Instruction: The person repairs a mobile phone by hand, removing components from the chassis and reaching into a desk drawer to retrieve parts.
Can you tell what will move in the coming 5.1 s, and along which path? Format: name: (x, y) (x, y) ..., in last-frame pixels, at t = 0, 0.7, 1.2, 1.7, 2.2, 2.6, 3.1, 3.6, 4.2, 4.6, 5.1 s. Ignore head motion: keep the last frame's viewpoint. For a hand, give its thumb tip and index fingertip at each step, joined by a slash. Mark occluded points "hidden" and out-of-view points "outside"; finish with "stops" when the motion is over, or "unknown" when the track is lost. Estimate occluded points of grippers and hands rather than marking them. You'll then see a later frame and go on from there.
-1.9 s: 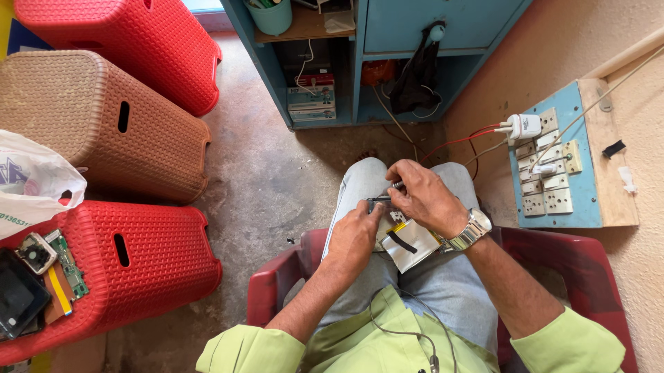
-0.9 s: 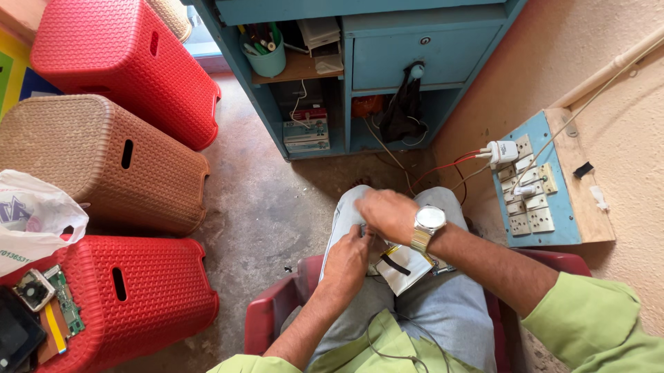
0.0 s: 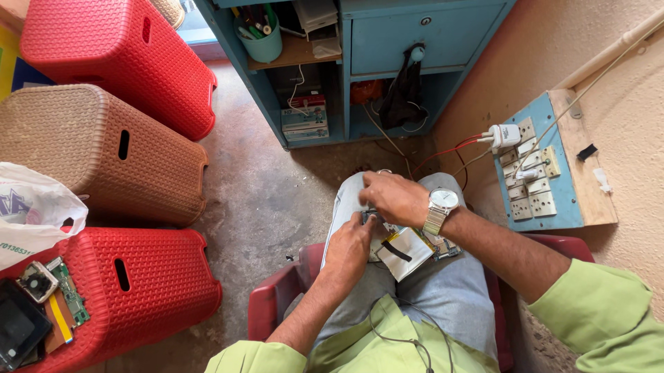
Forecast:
small grey screwdriver: hidden (402, 195) (414, 184) (408, 145) (461, 225) (467, 234) (480, 236) (487, 241) (444, 225) (466, 222) (462, 221)
circuit board with metal shields: (442, 246) (442, 246) (442, 246) (442, 246) (443, 227) (447, 234) (457, 245) (450, 249) (447, 255) (452, 243) (447, 247)
left hand: (362, 234)/(371, 215) (365, 214)/(365, 206) (366, 208)/(364, 210) (372, 212)/(368, 213) (380, 234)/(375, 233) (375, 240)/(375, 235) (382, 233)/(376, 231) (376, 232)/(375, 228) (352, 148)/(350, 145) (318, 6)/outside outside
right hand: (372, 208)/(372, 200) (403, 199)/(393, 196) (420, 186)/(413, 178) (415, 160)/(403, 157) (438, 230)/(462, 221) (443, 240)/(456, 238) (462, 245)/(453, 240) (464, 248)/(476, 252) (427, 224)/(433, 230) (451, 222)/(451, 226) (448, 221)/(449, 230)

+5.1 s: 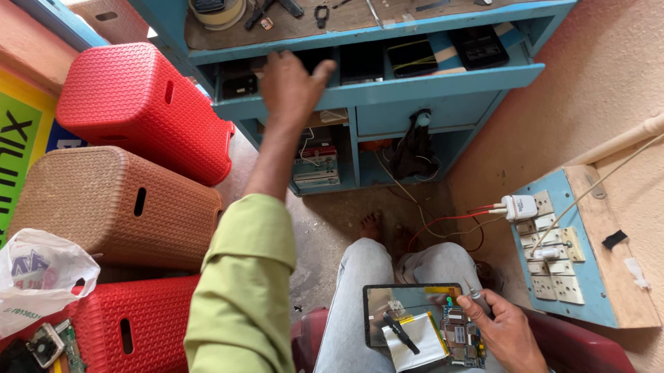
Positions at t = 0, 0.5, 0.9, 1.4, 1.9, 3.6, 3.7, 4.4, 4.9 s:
small grey screwdriver: (478, 300) (449, 178) (366, 55) (386, 64) (410, 73) hidden hidden (509, 337) (503, 328)
circuit board with metal shields: (462, 336) (463, 327) (463, 327) (463, 327) (463, 327) (463, 327) (463, 327) (458, 325) (457, 319)
wide shallow blue drawer: (379, 91) (369, 91) (365, 76) stops
black smartphone: (361, 64) (361, 64) (361, 64) (367, 73) (375, 84) hidden hidden hidden hidden
dark smartphone in greenish case: (311, 60) (311, 60) (316, 61) (317, 70) (300, 86) hidden hidden hidden hidden
left hand: (330, 67)/(295, 70) (323, 76)/(286, 70) (332, 70)/(293, 66) (307, 51)/(306, 68) (292, 78)/(288, 91) outside outside (383, 331)/(377, 309) (386, 305)/(382, 302)
right hand: (463, 301)/(465, 308) (437, 185)/(437, 191) (349, 73)/(381, 67) (363, 58)/(384, 60) (393, 81)/(408, 90) unknown

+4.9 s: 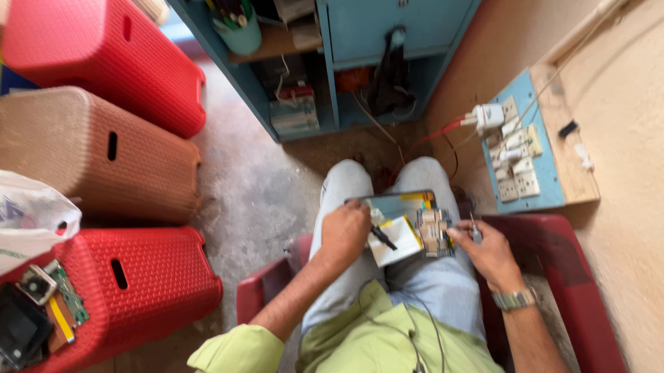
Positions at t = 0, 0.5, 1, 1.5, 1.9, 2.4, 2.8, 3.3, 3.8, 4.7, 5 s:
small grey screwdriver: (475, 232) (476, 227) (475, 226) (478, 234) (484, 252) (471, 235) (476, 231) (490, 204) (465, 169) (439, 231) (432, 228)
circuit board with metal shields: (435, 232) (435, 233) (435, 233) (437, 243) (441, 256) (433, 238) (441, 230) (448, 218) (433, 198) (391, 176) (396, 179)
flat silver battery with black tape: (394, 240) (396, 241) (395, 241) (392, 247) (392, 247) (392, 247) (397, 241) (399, 245) (400, 256) (394, 227) (400, 231)
left hand: (369, 221)/(365, 220) (364, 224)/(363, 214) (367, 216)/(361, 214) outside outside (356, 139)/(352, 125) (388, 255)/(383, 209) (411, 247)/(422, 224) (412, 239)/(413, 217) (383, 198)/(390, 196) (384, 195)/(386, 205)
right hand: (453, 234)/(457, 228) (455, 228)/(464, 224) (453, 225)/(465, 218) (460, 234)/(468, 227) (461, 243)/(469, 240) (452, 239)/(458, 234) (455, 237)/(460, 236) (463, 219)/(463, 215) (447, 181)/(442, 181) (418, 231)/(418, 227) (412, 231)/(412, 230)

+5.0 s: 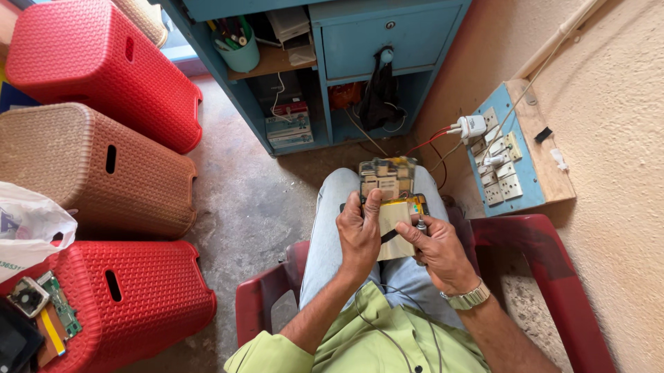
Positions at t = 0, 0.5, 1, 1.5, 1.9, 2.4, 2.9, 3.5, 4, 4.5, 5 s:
small grey screwdriver: (421, 225) (415, 227) (411, 239) (418, 228) (431, 194) (430, 195) (469, 210) (455, 201) (462, 239) (472, 244) (462, 242)
circuit board with metal shields: (387, 178) (386, 182) (367, 173) (369, 177) (377, 178) (372, 177) (235, 176) (358, 161) hidden hidden hidden
flat silver battery with black tape: (391, 230) (391, 234) (380, 223) (377, 230) (369, 244) (366, 238) (238, 252) (314, 231) outside outside outside
left hand: (376, 193)/(378, 203) (376, 195)/(370, 211) (360, 182)/(356, 202) (355, 187)/(361, 196) (360, 196)/(372, 197) (353, 191)/(366, 193) (225, 185)/(250, 200) (324, 169)/(331, 169) outside outside outside
right hand: (403, 228)/(402, 227) (399, 228)/(396, 233) (386, 242)/(384, 240) (407, 232)/(392, 225) (411, 193)/(405, 195) (406, 196)/(399, 195) (446, 204)/(445, 199) (431, 202)/(424, 201) (443, 235)/(440, 235) (452, 237)/(451, 238) (443, 236)/(440, 236)

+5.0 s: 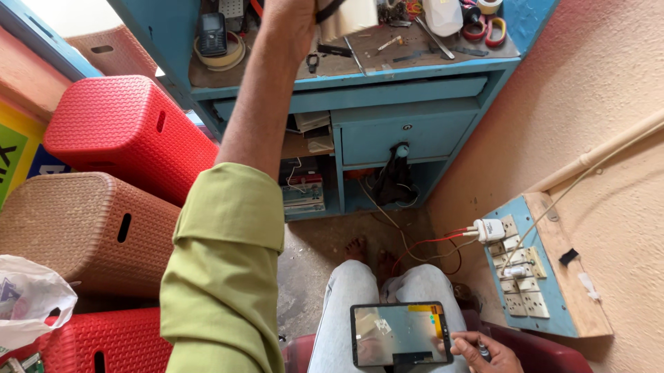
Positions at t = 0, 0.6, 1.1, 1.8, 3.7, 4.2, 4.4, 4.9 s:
small grey screwdriver: (483, 350) (500, 328) (493, 301) (512, 330) hidden hidden hidden hidden
circuit board with metal shields: hidden (219, 184) (56, 363) outside hidden hidden hidden hidden
flat silver battery with black tape: (348, 15) (228, 254) outside outside hidden hidden hidden hidden
tangled bunch of small metal parts: (394, 12) hidden hidden hidden (405, 1) (417, 25) (404, 11) (398, 7)
left hand: outside/(302, 2) (203, 206)/(216, 203) outside outside (391, 10)/outside (399, 30)/(401, 11) (393, 14)/outside (389, 16)/outside
right hand: (462, 341)/(458, 338) (480, 323)/(473, 317) (466, 291)/(463, 289) (484, 322)/(484, 320) unknown

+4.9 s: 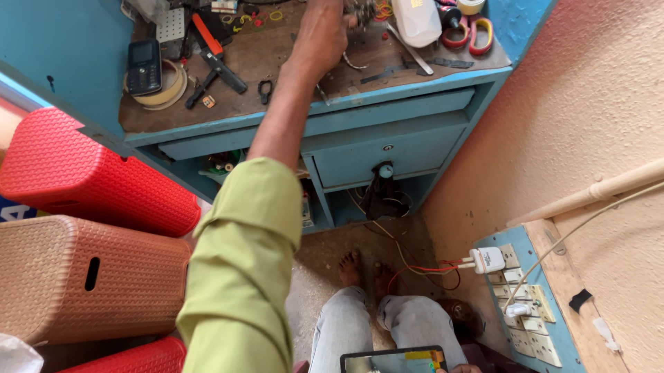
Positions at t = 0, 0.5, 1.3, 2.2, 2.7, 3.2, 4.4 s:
small grey screwdriver: hidden hidden hidden (476, 363) (453, 292) (423, 203) (363, 129)
wide shallow blue drawer: (322, 123) (322, 123) (322, 123) (322, 123) (322, 123) (322, 116) (343, 159)
black smartphone: hidden hidden (253, 40) (349, 185) (374, 188) (391, 180) (333, 134)
dark smartphone in greenish case: hidden hidden (255, 53) (346, 191) (370, 197) (367, 188) (332, 151)
tangled bunch of small metal parts: (359, 10) (372, 30) stops
left hand: (352, 18)/outside (369, 30)/(370, 4) (252, 30)/(257, 42) (346, 199)/(347, 182) (377, 207)/(353, 185) (294, 141)/(275, 107) (302, 177)/(288, 155)
right hand: (441, 352)/(454, 359) (442, 351)/(455, 360) (446, 340)/(459, 349) (451, 347)/(462, 349) (387, 216)/(380, 215) (408, 202)/(402, 205) (330, 123)/(352, 141)

